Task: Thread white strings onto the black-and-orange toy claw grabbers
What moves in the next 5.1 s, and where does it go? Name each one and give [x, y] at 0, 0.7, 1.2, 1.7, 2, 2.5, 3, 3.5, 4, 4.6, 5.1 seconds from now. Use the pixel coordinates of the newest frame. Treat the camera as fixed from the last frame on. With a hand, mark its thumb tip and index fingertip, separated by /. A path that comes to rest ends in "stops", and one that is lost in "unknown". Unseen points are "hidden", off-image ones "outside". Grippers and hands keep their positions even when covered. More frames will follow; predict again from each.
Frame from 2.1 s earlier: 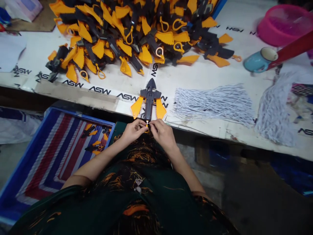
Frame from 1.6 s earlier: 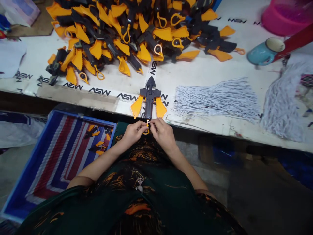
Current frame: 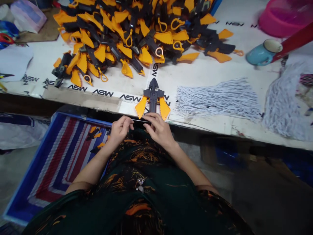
white string: [140, 121] [140, 115] [140, 116] [129, 117] [128, 122] [142, 121] [143, 124] [143, 123] [143, 125] [143, 123] [145, 123]
left hand: [130, 118]/[132, 123] [138, 116]/[137, 114] [140, 117]/[140, 115] [117, 117]/[116, 120] [123, 125]/[125, 126] [139, 123]/[141, 122] [143, 121]/[140, 126] [143, 122]/[141, 124] [141, 122]/[141, 125] [139, 122]/[140, 124] [141, 125]/[141, 127]
right hand: [145, 125]/[140, 117] [143, 114]/[143, 116] [140, 115]/[140, 116] [142, 118]/[140, 114] [132, 123]/[129, 119] [141, 121]/[142, 122] [144, 123]/[142, 125] [142, 123]/[144, 125] [144, 125]/[144, 128] [143, 123]/[143, 126] [144, 124]/[145, 127]

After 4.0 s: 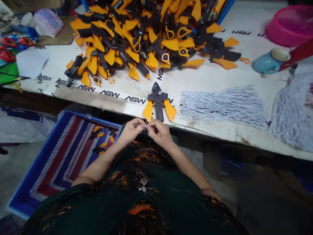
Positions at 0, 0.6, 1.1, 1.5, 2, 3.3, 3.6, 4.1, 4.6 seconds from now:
black-and-orange toy claw grabber: [158, 104] [158, 104] [158, 104] [159, 105] [152, 104] stops
white string: [146, 126] [146, 124] [148, 124] [150, 128] [169, 126] [151, 132] [161, 134] [177, 121] [161, 125]
left hand: [145, 124]/[144, 126] [143, 123]/[143, 125] [144, 126]/[145, 128] [145, 127]/[143, 122] [160, 126]/[159, 120] [161, 117]/[159, 118] [162, 119]/[163, 117] [161, 119]/[164, 115] [161, 123]/[157, 129]
right hand: [147, 126]/[147, 129] [147, 124]/[147, 127] [147, 125]/[148, 129] [170, 127]/[167, 123] [180, 130]/[176, 127] [159, 136]/[155, 129] [167, 120]/[164, 117] [201, 117]/[198, 118] [162, 127]/[163, 126]

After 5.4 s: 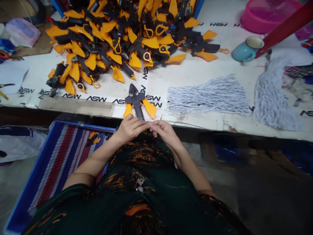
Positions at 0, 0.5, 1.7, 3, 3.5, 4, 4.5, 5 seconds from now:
black-and-orange toy claw grabber: [136, 104] [137, 105] [136, 105] [136, 104] [91, 141] hidden hidden hidden
black-and-orange toy claw grabber: [126, 68] [126, 68] [126, 68] [126, 68] [126, 68] [126, 68] [124, 78] [136, 102]
white string: [150, 124] [149, 124] [147, 125] [143, 114] [92, 161] hidden hidden hidden
left hand: [147, 126]/[151, 126] [149, 123]/[146, 126] [144, 126]/[146, 127] [148, 114]/[141, 103] [98, 147]/[91, 141] [113, 94]/[107, 89] [120, 90]/[115, 86] [125, 107]/[129, 98]
right hand: [149, 125]/[151, 127] [150, 125]/[149, 128] [146, 127]/[147, 128] [174, 116]/[173, 116] [169, 115]/[169, 116] [171, 114]/[170, 114] [176, 114]/[173, 115] [170, 114]/[169, 115]

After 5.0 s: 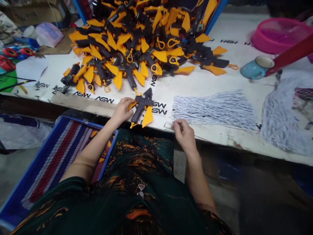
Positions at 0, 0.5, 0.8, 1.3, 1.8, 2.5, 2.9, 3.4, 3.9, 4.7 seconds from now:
black-and-orange toy claw grabber: [142, 106] [149, 109] [150, 107] [154, 110] stops
white string: [175, 123] [154, 131] [149, 128] [155, 132] [154, 131] [153, 130] [142, 128] [136, 125] [141, 124] [143, 124]
left hand: [130, 110]/[136, 102] [140, 127]/[140, 125] [142, 127]/[138, 125] [152, 136]/[150, 135] [150, 136]/[150, 133] [149, 129]/[148, 133] [133, 126]/[135, 129] [131, 125]/[133, 128] [140, 125]/[140, 123] [140, 125]/[139, 122]
right hand: [174, 123]/[173, 123] [155, 132]/[153, 132] [152, 132]/[149, 132] [156, 134]/[152, 133] [154, 133]/[152, 133] [152, 132]/[151, 131] [150, 132]/[148, 127] [141, 126]/[139, 126] [143, 122]/[143, 124] [146, 122]/[147, 124]

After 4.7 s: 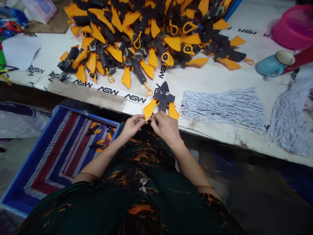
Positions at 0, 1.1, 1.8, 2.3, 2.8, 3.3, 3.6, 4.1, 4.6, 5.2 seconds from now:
white string: [150, 119] [147, 118] [148, 117] [148, 118] [146, 119] [134, 118] [134, 125] [148, 122] stops
left hand: [147, 120]/[145, 117] [147, 120]/[146, 117] [148, 120]/[146, 117] [148, 120]/[146, 118] [147, 120]/[146, 119] [123, 115]/[120, 121] [131, 123]/[130, 129] [143, 126]/[147, 124] [150, 123]/[146, 127] [147, 123]/[148, 124]
right hand: [153, 118]/[153, 119] [148, 116]/[150, 117] [150, 116]/[151, 116] [149, 115]/[151, 117] [147, 118]/[148, 120] [149, 119]/[148, 114] [139, 125]/[136, 121] [148, 124]/[148, 125] stops

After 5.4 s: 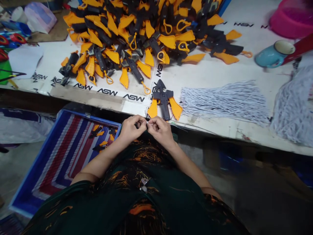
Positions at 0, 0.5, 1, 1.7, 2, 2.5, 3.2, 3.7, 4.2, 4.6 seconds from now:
black-and-orange toy claw grabber: [163, 101] [163, 102] [164, 102] [164, 101] [162, 102] [152, 100] stops
white string: [147, 123] [148, 120] [145, 122] [148, 126] [163, 123] [169, 124] [149, 129] [152, 132] [152, 131] [157, 131]
left hand: [145, 122]/[145, 125] [144, 122]/[146, 122] [141, 121]/[142, 122] [141, 123]/[139, 122] [163, 128]/[163, 120] [159, 121]/[161, 116] [157, 112]/[159, 113] [159, 113]/[158, 116] [160, 113]/[159, 115] [166, 116]/[162, 116]
right hand: [148, 124]/[148, 125] [146, 121]/[148, 123] [145, 122]/[148, 124] [160, 128]/[157, 124] [168, 125]/[164, 123] [178, 129]/[175, 126] [154, 138]/[152, 129] [160, 135]/[158, 128] [164, 130]/[162, 125] [171, 123]/[168, 118]

